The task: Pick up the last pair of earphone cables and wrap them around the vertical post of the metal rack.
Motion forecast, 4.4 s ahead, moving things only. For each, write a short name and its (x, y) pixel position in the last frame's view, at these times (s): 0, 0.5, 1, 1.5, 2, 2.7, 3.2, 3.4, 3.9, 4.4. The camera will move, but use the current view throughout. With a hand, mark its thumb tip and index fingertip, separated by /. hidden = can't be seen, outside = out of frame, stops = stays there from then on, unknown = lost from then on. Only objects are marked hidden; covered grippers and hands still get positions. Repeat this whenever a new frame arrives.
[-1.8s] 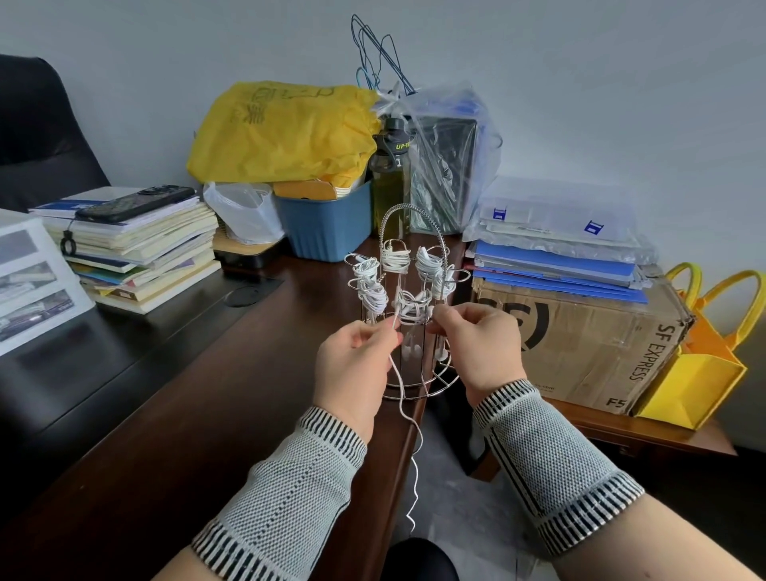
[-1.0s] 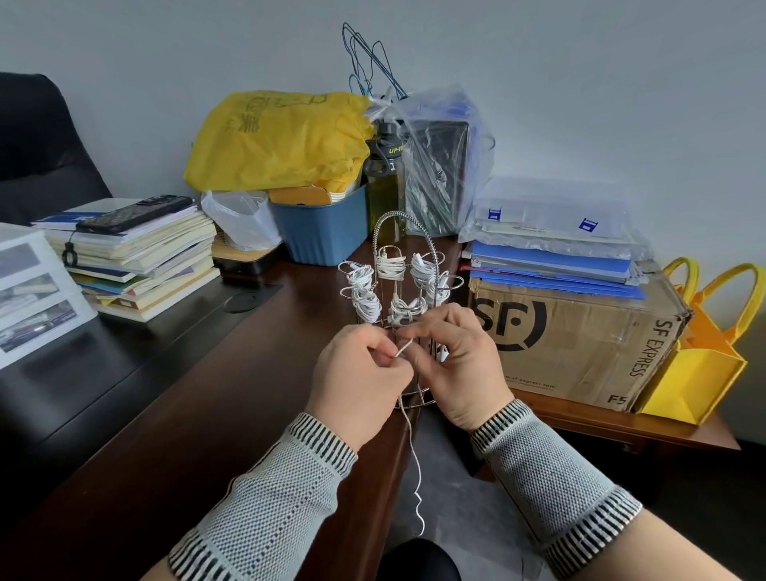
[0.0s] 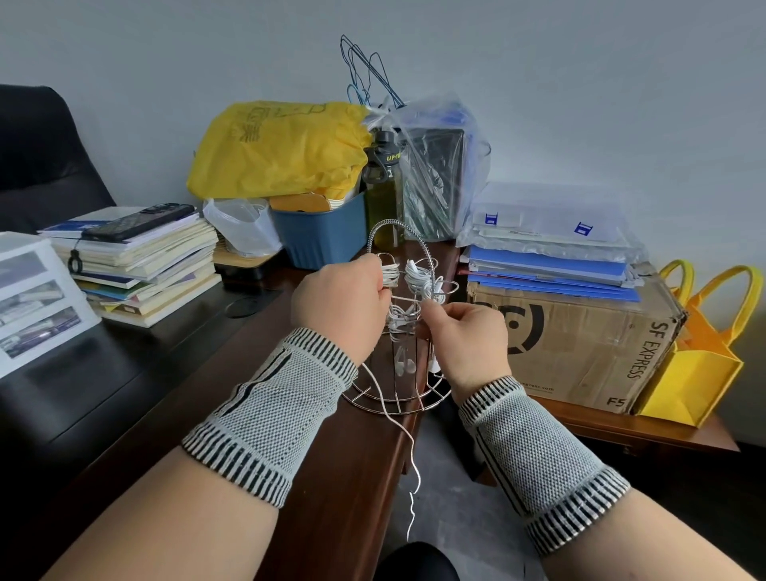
white earphone cable: (403, 319) (405, 323) (406, 324) (406, 325) (407, 326) (399, 319) (396, 321) (395, 322) (393, 324) (373, 317)
metal wire rack with arched handle: (399, 308) (399, 308) (399, 308) (399, 308) (399, 308) (390, 312) (387, 311) (386, 312) (386, 313) (372, 310)
left hand: (391, 274)/(376, 279) (384, 323)/(380, 339) (381, 339)/(389, 345) (384, 348)/(380, 364) (394, 372)/(396, 374) (382, 288)/(379, 325) (372, 302)/(390, 325) (372, 312)/(385, 324) (371, 334)/(383, 354) (373, 341)/(382, 356)
right hand: (425, 299)/(418, 332) (427, 306)/(425, 333) (431, 308)/(428, 331) (424, 330)/(422, 328) (408, 334)/(408, 332) (422, 301)/(413, 323) (418, 298)/(412, 327) (413, 300)/(409, 327) (416, 322)/(417, 321) (373, 343)/(361, 318)

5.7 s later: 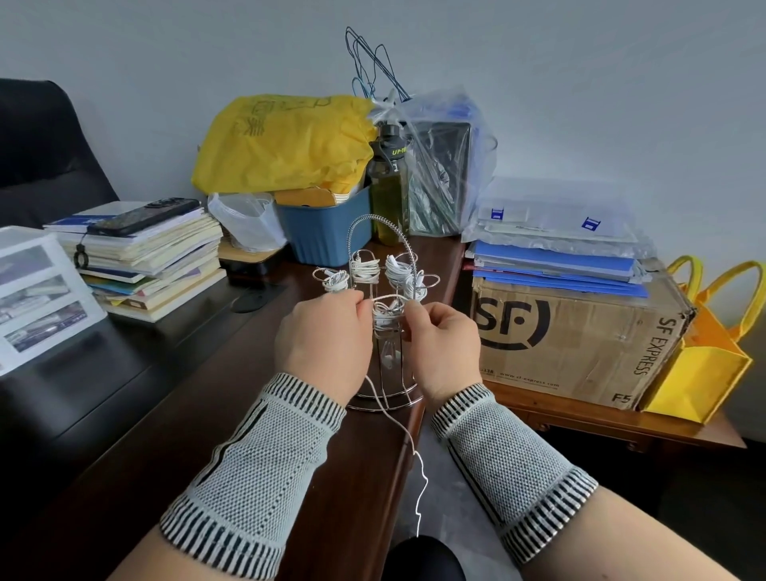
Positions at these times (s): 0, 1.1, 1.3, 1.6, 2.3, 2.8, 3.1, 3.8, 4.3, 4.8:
left hand: (366, 286)/(364, 314) (376, 351)/(382, 330) (369, 341)/(380, 329) (370, 328)/(382, 332) (377, 301)/(379, 326) (357, 349)/(375, 343) (359, 353)/(376, 337) (378, 280)/(369, 326) (371, 294)/(370, 344) (372, 321)/(369, 352)
right hand: (413, 298)/(404, 329) (421, 323)/(415, 326) (418, 325)/(411, 325) (413, 302)/(410, 349) (402, 291)/(392, 334) (371, 351)/(361, 332) (370, 343)/(373, 339) (421, 299)/(411, 331) (423, 298)/(416, 333) (415, 315)/(415, 330)

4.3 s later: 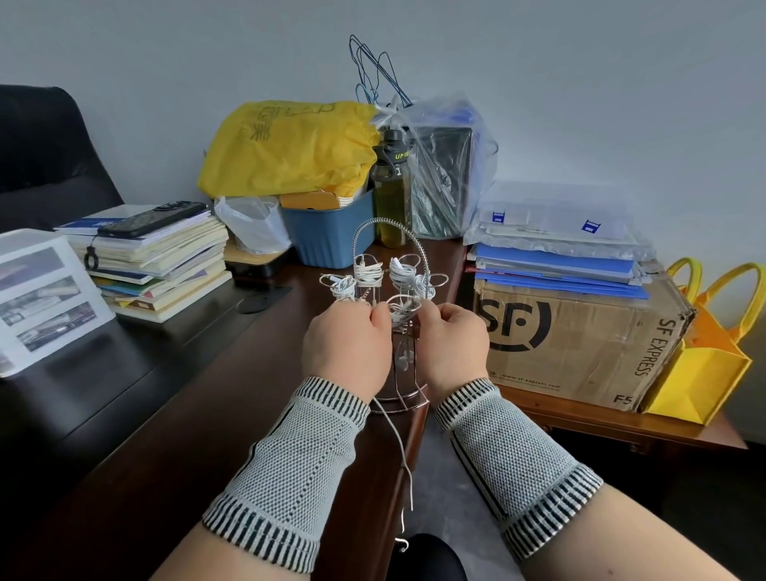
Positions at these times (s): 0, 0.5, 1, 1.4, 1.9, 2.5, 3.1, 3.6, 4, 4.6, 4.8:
white earphone cable: (402, 314) (399, 320) (390, 314) (389, 315) (386, 321) (386, 317) (383, 319) (377, 323) (373, 322) stops
metal wire rack with arched handle: (389, 309) (387, 310) (385, 308) (383, 308) (375, 311) (377, 310) (372, 312) (367, 314) (364, 313) stops
left hand: (376, 293)/(376, 342) (378, 319)/(375, 350) (399, 342)/(399, 361) (394, 338)/(399, 349) (366, 315)/(372, 323) (370, 285)/(361, 333) (361, 318)/(374, 324) (355, 311)/(364, 325) (347, 333)/(356, 333) (376, 354)/(376, 355) (357, 351)/(357, 352)
right hand: (427, 297)/(420, 331) (420, 313)/(419, 328) (390, 352)/(380, 321) (389, 337)/(382, 327) (399, 322)/(397, 325) (405, 307)/(397, 327) (408, 295)/(405, 323) (405, 304)/(398, 328) (397, 312)/(396, 327) (373, 355)/(351, 326) (371, 335)/(363, 324)

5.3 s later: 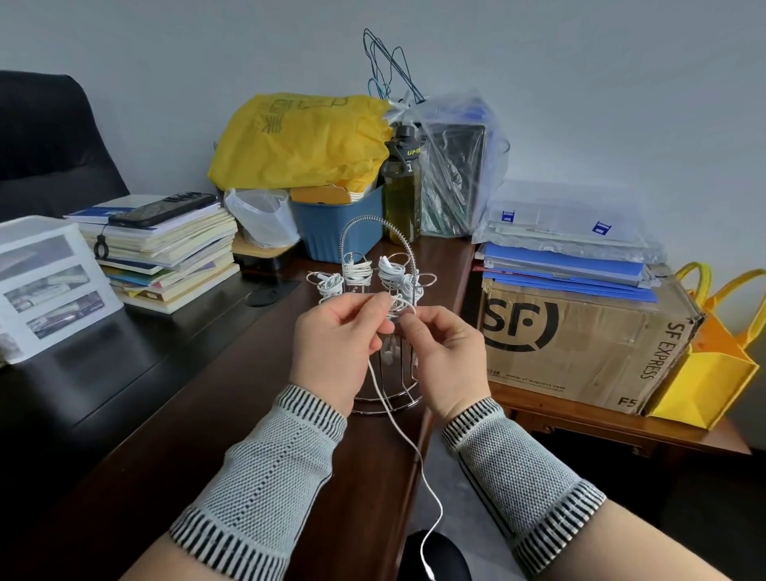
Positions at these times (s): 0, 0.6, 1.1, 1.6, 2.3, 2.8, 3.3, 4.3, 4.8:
white earphone cable: (396, 309) (390, 312) (391, 313) (394, 315) (401, 316) (403, 313) (400, 314) (409, 310) (425, 304)
metal wire rack with arched handle: (378, 300) (382, 307) (383, 305) (386, 308) (391, 311) (395, 308) (399, 306) (403, 304) (415, 301)
left hand: (384, 296)/(392, 304) (370, 281)/(364, 330) (365, 309)/(380, 330) (372, 320)/(384, 337) (381, 322)/(386, 344) (386, 328)/(390, 328) (388, 332)/(390, 329) (389, 337)/(394, 344) (417, 275)/(422, 293)
right hand: (403, 314)/(398, 320) (407, 289)/(401, 320) (403, 304)/(408, 314) (403, 325)/(410, 315) (415, 310)/(412, 312) (413, 302)/(412, 313) (415, 307)/(413, 321) (403, 331)/(399, 320) (432, 310)/(422, 315)

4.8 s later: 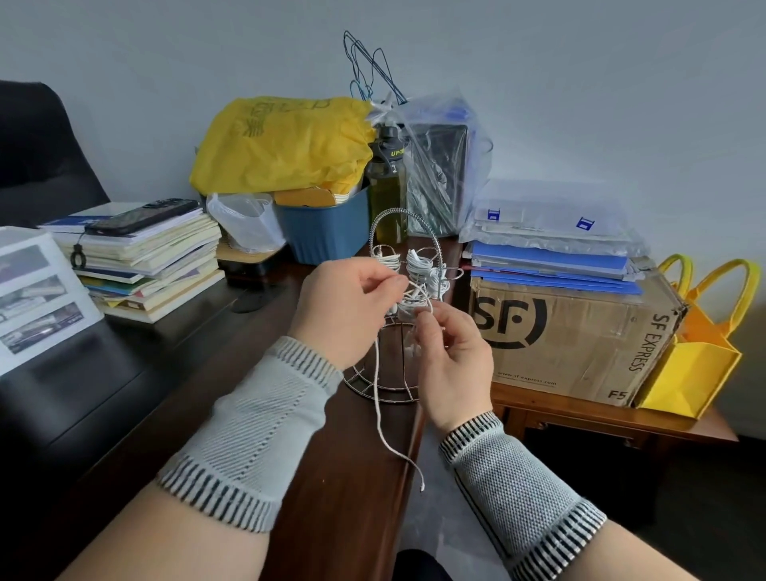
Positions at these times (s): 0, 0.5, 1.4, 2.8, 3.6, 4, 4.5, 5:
white earphone cable: (410, 303) (407, 309) (399, 314) (411, 305) (404, 318) (385, 318) (384, 315) (392, 316)
metal wire rack with arched handle: (400, 300) (402, 303) (395, 306) (392, 308) (391, 311) (382, 311) stops
left hand: (402, 274)/(407, 291) (385, 274)/(379, 320) (379, 326)/(386, 350) (388, 291)/(398, 318) (383, 331)/(384, 354) (375, 343)/(380, 367) (373, 343)/(375, 352) (369, 297)/(380, 315)
right hand: (418, 308)/(408, 314) (427, 293)/(421, 314) (408, 313)/(411, 314) (429, 304)/(416, 321) (425, 299)/(427, 312) (405, 330)/(392, 326) (376, 341)/(378, 328) (411, 308)/(406, 314)

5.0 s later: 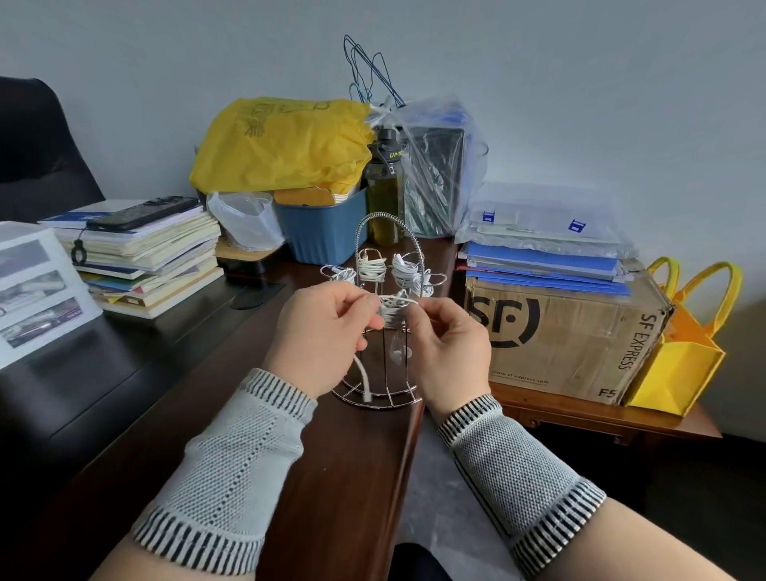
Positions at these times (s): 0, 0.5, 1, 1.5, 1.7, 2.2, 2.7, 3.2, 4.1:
left hand: (371, 292)/(381, 309) (370, 285)/(378, 334) (366, 297)/(381, 338) (372, 318)/(375, 342) (370, 323)/(370, 348) (391, 327)/(397, 340) (387, 338)/(398, 338) (373, 309)/(381, 295) (389, 310)/(398, 303)
right hand: (411, 303)/(406, 309) (413, 288)/(408, 307) (411, 289)/(409, 311) (411, 297)/(415, 313) (410, 308)/(404, 304) (398, 317)/(396, 331) (395, 318)/(393, 326) (403, 303)/(408, 310) (451, 297)/(462, 312)

